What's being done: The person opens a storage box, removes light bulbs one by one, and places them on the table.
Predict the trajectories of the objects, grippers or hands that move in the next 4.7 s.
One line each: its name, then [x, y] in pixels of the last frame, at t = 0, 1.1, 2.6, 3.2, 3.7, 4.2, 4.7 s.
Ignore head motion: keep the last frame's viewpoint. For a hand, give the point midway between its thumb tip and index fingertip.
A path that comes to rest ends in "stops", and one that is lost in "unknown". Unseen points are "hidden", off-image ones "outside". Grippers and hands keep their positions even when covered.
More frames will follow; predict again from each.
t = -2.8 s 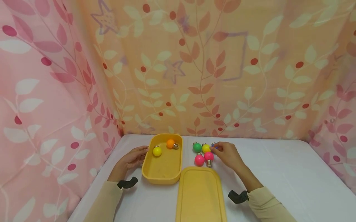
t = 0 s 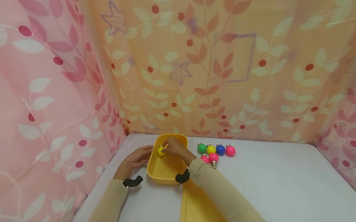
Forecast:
yellow light bulb: [161, 152] [161, 152] [178, 149] [191, 153] [202, 156] [214, 160] [223, 162]
right hand: [161, 150] [158, 153] [176, 150] [190, 154] [202, 158] [215, 162] [224, 163]

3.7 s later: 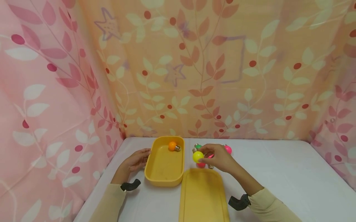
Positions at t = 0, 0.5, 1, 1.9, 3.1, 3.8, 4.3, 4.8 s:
yellow light bulb: [198, 157] [210, 160] [219, 162] stops
right hand: [198, 158] [211, 161] [220, 163] [223, 162] [221, 163] [223, 160] [227, 156] [216, 149]

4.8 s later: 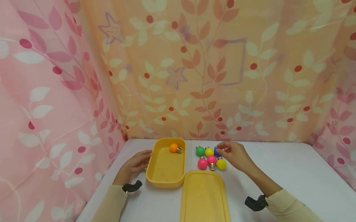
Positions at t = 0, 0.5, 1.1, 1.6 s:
right hand: [217, 151] [199, 144] [184, 142] [174, 141]

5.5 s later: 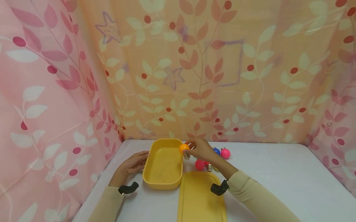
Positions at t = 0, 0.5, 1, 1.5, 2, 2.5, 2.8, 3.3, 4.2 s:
orange light bulb: [184, 149] [193, 152] [206, 155] [218, 158] [227, 159] [230, 159] [229, 160] [228, 161] [226, 163]
right hand: [183, 149] [192, 152] [206, 156] [218, 158] [228, 159] [230, 160] [231, 160] [230, 162] [230, 163]

